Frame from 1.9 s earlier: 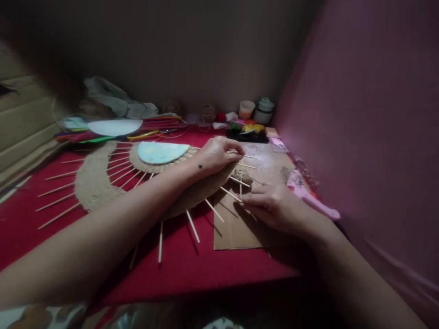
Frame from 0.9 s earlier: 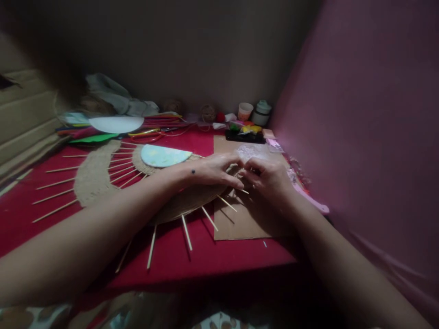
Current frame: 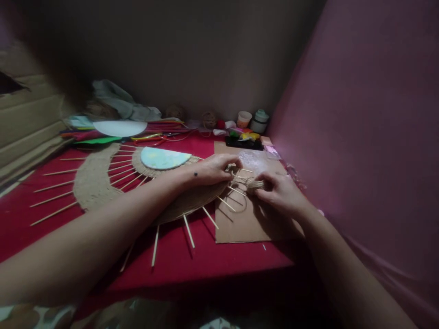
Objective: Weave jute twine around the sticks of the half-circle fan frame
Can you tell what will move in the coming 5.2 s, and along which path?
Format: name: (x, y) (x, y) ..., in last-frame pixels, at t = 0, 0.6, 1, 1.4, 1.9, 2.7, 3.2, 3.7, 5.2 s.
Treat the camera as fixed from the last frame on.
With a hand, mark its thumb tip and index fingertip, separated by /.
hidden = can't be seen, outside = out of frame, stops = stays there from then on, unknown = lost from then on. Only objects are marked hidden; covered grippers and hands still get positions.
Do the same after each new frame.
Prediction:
small ball of jute twine: (254, 186) (271, 115) (197, 127) (202, 142) (202, 142) (202, 142) (202, 142) (211, 149) (197, 127)
left hand: (232, 178)/(242, 172) (229, 181)/(238, 175) (231, 181)/(241, 176) (233, 172)/(235, 174) (216, 176)/(216, 179) (207, 182)/(205, 184) (204, 179)/(201, 182) (200, 185)/(201, 188) (190, 125)/(185, 119)
right hand: (258, 189)/(255, 184) (269, 120)/(275, 113) (219, 119)/(221, 106) (238, 167)/(238, 158) (239, 173)/(233, 174) (242, 175)/(238, 177) (243, 176)/(237, 176) (240, 173)/(236, 174) (223, 189)/(218, 193)

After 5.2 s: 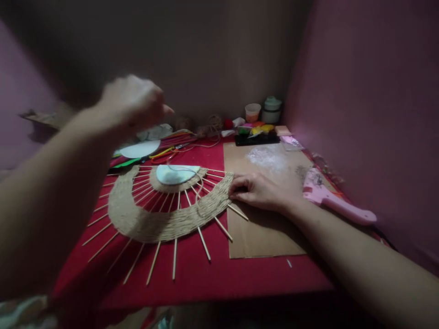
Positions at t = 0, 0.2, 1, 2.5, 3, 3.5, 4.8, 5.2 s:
left hand: (187, 135)/(183, 130) (212, 199)/(215, 188) (208, 200)/(205, 203) (227, 248)/(225, 256) (206, 245)/(198, 255) unknown
right hand: (234, 195)/(229, 201) (235, 195)/(229, 201) (234, 192)/(228, 191) (228, 211)/(229, 211) (228, 211)/(229, 211) (229, 210)/(229, 212) (198, 232)/(195, 237) (196, 229)/(195, 235)

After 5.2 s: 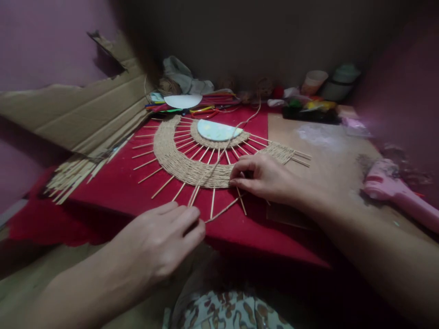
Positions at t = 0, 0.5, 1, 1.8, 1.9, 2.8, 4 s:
left hand: (194, 237)/(199, 237) (187, 228)/(196, 228) (192, 168)/(185, 178) (193, 168)/(200, 165) (193, 166)/(200, 164) (197, 166)/(202, 167) (203, 176)/(209, 177)
right hand: (234, 182)/(233, 187) (236, 193)/(230, 198) (255, 154)/(246, 156) (304, 106)/(301, 103) (300, 107)/(298, 105) (240, 191)/(209, 175) (215, 171)/(209, 176)

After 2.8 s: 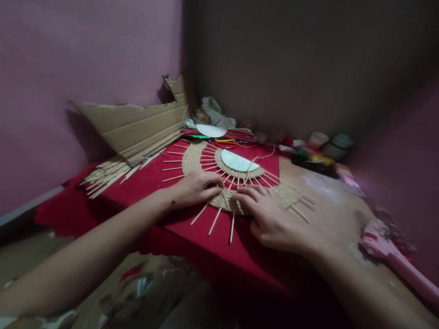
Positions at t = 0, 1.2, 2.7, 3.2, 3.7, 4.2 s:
left hand: (222, 190)/(224, 191) (227, 200)/(229, 201) (208, 200)/(206, 202) (206, 192)/(204, 194) (205, 192)/(204, 194) (220, 197)/(218, 201)
right hand: (257, 220)/(231, 200) (237, 198)/(232, 201) (234, 205)/(224, 208) (248, 188)/(242, 188) (249, 218)/(229, 199) (263, 211)/(246, 193)

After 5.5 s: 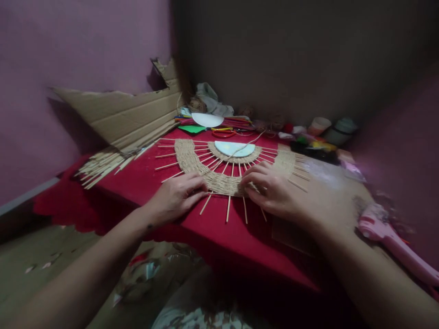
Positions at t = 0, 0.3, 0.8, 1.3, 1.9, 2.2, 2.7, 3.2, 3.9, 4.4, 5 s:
left hand: (208, 193)/(207, 194) (206, 194)/(206, 195) (193, 220)/(196, 224) (188, 211)/(187, 214) (187, 171)/(186, 173) (186, 172)/(186, 173) (188, 173)/(190, 173) (185, 172)/(186, 174) (176, 178)/(178, 180) (163, 190)/(163, 195) (178, 169)/(178, 174)
right hand: (250, 188)/(242, 189) (220, 194)/(213, 197) (214, 200)/(211, 202) (216, 200)/(214, 201) (224, 193)/(215, 193) (213, 187)/(208, 185) (216, 187)/(218, 190) (156, 268)/(167, 269) (189, 178)/(188, 181) (188, 177)/(189, 181) (197, 183)/(199, 190)

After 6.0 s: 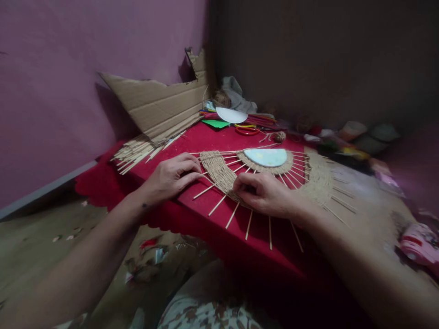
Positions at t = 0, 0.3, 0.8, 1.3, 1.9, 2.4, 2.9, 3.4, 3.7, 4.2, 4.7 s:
left hand: (202, 174)/(202, 176) (203, 175)/(203, 176) (194, 191)/(195, 194) (187, 197)/(195, 199) (193, 181)/(197, 181) (203, 158)/(200, 161) (192, 158)/(191, 160) (186, 157)/(186, 161) (186, 157)/(186, 160) (181, 159)/(181, 163) (182, 157)/(184, 161)
right hand: (243, 193)/(236, 196) (220, 180)/(211, 184) (213, 181)/(209, 183) (214, 182)/(210, 183) (216, 182)/(212, 183) (217, 183)/(213, 185) (218, 184)/(209, 176) (220, 188)/(207, 174) (220, 181)/(206, 173) (198, 159)/(199, 161) (204, 157)/(203, 160)

